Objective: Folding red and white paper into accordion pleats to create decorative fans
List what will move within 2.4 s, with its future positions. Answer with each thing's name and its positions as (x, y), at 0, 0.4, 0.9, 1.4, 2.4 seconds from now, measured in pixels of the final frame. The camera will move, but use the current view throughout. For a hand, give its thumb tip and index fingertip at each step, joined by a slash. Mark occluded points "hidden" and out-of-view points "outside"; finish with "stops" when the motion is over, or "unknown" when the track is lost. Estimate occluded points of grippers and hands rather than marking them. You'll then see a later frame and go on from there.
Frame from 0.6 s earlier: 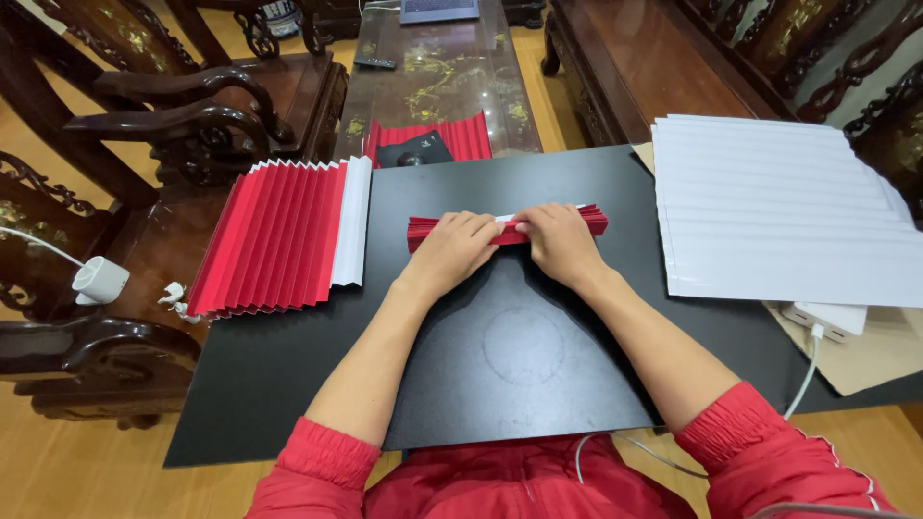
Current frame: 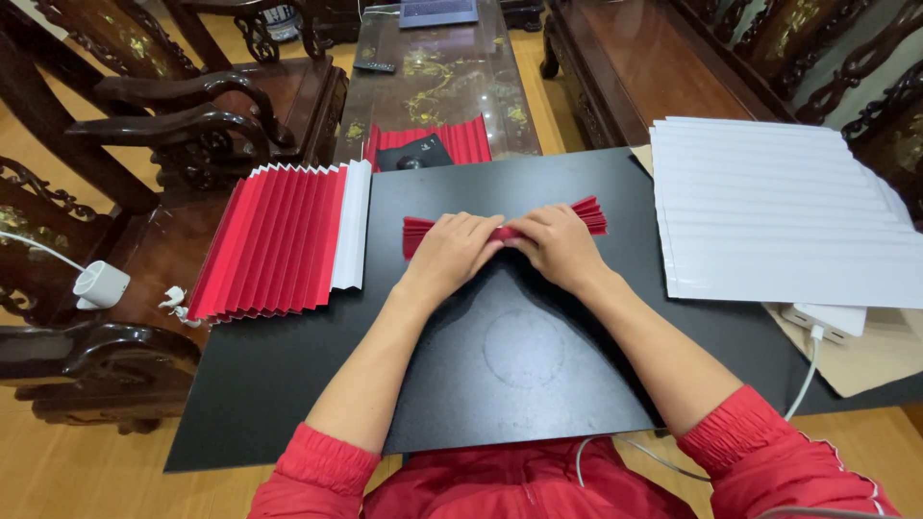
red and white pleated paper strip: (505, 229) (508, 220) (522, 214) (486, 223) (503, 220)
left hand: (499, 240)/(498, 224) (459, 229)/(467, 223) (398, 213)/(400, 216) (474, 231)/(478, 223) (431, 233)/(445, 230)
right hand: (511, 241)/(511, 227) (521, 228)/(514, 220) (531, 226)/(526, 215) (516, 236)/(508, 225) (519, 228)/(521, 220)

